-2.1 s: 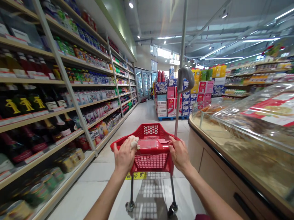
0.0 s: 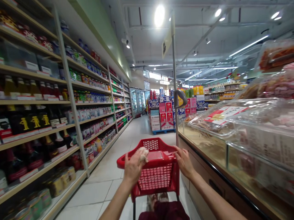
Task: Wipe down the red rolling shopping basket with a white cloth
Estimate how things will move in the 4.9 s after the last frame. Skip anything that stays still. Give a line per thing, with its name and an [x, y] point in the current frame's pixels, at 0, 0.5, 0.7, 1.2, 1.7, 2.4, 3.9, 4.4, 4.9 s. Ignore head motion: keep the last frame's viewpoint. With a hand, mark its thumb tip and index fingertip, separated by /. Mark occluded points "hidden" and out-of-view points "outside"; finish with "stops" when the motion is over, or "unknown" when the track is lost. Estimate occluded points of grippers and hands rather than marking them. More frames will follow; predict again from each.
red rolling shopping basket: [153, 165] [153, 168] [153, 169] [154, 169] [151, 170] [146, 167] [136, 158] [138, 166] [137, 174]
white cloth: [144, 153] [139, 155] [160, 154] [148, 159] [158, 157] [170, 145] [139, 150] [155, 152] [163, 152]
left hand: [142, 159]/[145, 152] [145, 156]/[146, 152] [157, 160]/[158, 152] [145, 167]/[141, 153] [143, 167]/[139, 155] [144, 163]/[139, 153] [142, 159]/[140, 150] [147, 163]/[144, 156] [144, 169]/[143, 163]
right hand: [176, 153]/[172, 146] [176, 157]/[171, 149] [177, 157]/[173, 148] [147, 165]/[145, 153] [164, 159]/[159, 153] [168, 153]/[164, 147] [144, 151]/[141, 150] [160, 155]/[155, 150] [167, 155]/[162, 149]

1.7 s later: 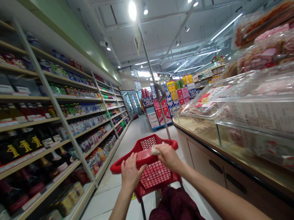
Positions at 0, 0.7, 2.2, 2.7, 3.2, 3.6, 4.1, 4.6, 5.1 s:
red rolling shopping basket: [152, 164] [147, 163] [135, 157] [138, 164] [139, 171] [138, 174] [142, 171] stops
white cloth: [155, 150] [165, 137] [137, 149] [153, 146] [160, 144] [163, 144] [168, 137] [170, 140] [174, 145]
left hand: [143, 163]/[137, 153] [144, 159]/[137, 152] [142, 156]/[139, 148] [148, 159]/[144, 153] [146, 165]/[144, 160] [149, 168]/[147, 161] [157, 166]/[155, 158] [159, 169]/[155, 159] [159, 171]/[155, 159]
right hand: [161, 151]/[156, 146] [165, 144]/[160, 140] [142, 148]/[139, 148] [158, 149]/[153, 145] [164, 146]/[158, 142] [165, 146]/[160, 142] [171, 142]/[167, 137] [174, 142]/[170, 140] [177, 145]/[170, 140]

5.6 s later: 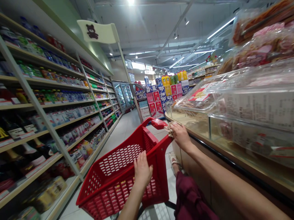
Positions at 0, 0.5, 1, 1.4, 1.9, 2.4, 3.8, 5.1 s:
red rolling shopping basket: [130, 169] [130, 169] [131, 168] [131, 169] [131, 169] [132, 168] [132, 167] [137, 166]
white cloth: [170, 130] [163, 135] [160, 139] [168, 131] [162, 139] [160, 160] [166, 129] [160, 139]
left hand: [149, 167]/[145, 153] [149, 167]/[145, 153] [149, 168]/[145, 153] [147, 171]/[144, 155] [146, 174]/[143, 156] [147, 175]/[144, 156] stops
right hand: [171, 135]/[166, 131] [167, 134]/[162, 132] [166, 141]/[160, 138] [170, 137]/[165, 134] [168, 148]/[162, 145] [166, 162]/[159, 162] [169, 137]/[164, 133] [163, 141]/[158, 140]

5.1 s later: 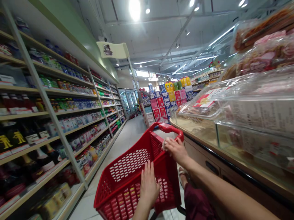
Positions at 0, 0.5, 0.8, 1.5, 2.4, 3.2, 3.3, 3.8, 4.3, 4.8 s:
red rolling shopping basket: [142, 173] [141, 170] [142, 170] [141, 168] [142, 168] [142, 168] [144, 164] [143, 167] [140, 164] [141, 164]
white cloth: [165, 145] [169, 137] [170, 135] [168, 136] [151, 159] [141, 167] [147, 157] [110, 192] [137, 165] [116, 177]
left hand: [154, 183]/[151, 162] [156, 181]/[153, 161] [155, 181]/[151, 161] [149, 183]/[144, 165] [147, 185]/[145, 167] [132, 197]/[131, 178] [121, 205]/[119, 185] [102, 219]/[103, 200] [116, 204]/[118, 182] unknown
right hand: [168, 148]/[163, 146] [171, 145]/[167, 143] [170, 146]/[165, 143] [167, 146]/[163, 143] [157, 161]/[152, 160] [147, 170]/[142, 168] [147, 167]/[142, 163] [116, 194]/[112, 190] [140, 164]/[136, 165] [122, 195]/[116, 192]

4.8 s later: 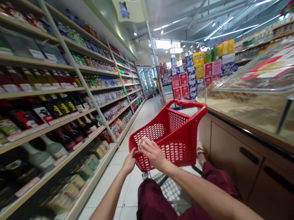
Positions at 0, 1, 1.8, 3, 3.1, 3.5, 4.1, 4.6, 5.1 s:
white cloth: [142, 144] [165, 153] [175, 142] [203, 114] [205, 108] [204, 109] [205, 108] [191, 118] [184, 126]
right hand: [148, 158]/[143, 154] [164, 155]/[160, 152] [177, 147]/[171, 144] [208, 127]/[200, 122] [207, 121]/[200, 116] [204, 116]/[197, 114] [204, 118]/[197, 116] [195, 125]/[189, 122] [190, 129]/[183, 127]

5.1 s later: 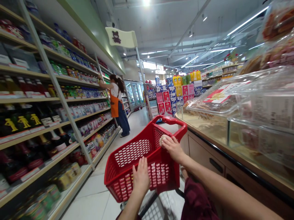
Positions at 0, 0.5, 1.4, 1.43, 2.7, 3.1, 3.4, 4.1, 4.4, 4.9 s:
red rolling shopping basket: [146, 159] [145, 157] [143, 158] [144, 158] [148, 155] [149, 153] [150, 152] [151, 152] [153, 150] [157, 149]
white cloth: [163, 141] [167, 135] [152, 148] [152, 148] [155, 146] [153, 148] [158, 144] [149, 157] [160, 151] [172, 155]
left hand: [143, 175]/[146, 157] [144, 175]/[145, 157] [143, 175]/[143, 158] [143, 175]/[143, 158] [140, 178]/[139, 160] [128, 181]/[128, 165] [126, 185]/[126, 168] [141, 186]/[137, 168] [142, 182]/[142, 166] [143, 178]/[145, 163]
right hand: [168, 143]/[163, 141] [167, 144]/[161, 141] [157, 153]/[152, 150] [157, 153]/[152, 151] [158, 151]/[153, 148] [153, 156]/[149, 152] [160, 149]/[155, 145] [153, 159]/[147, 155] [161, 156]/[155, 153] [171, 162]/[166, 157]

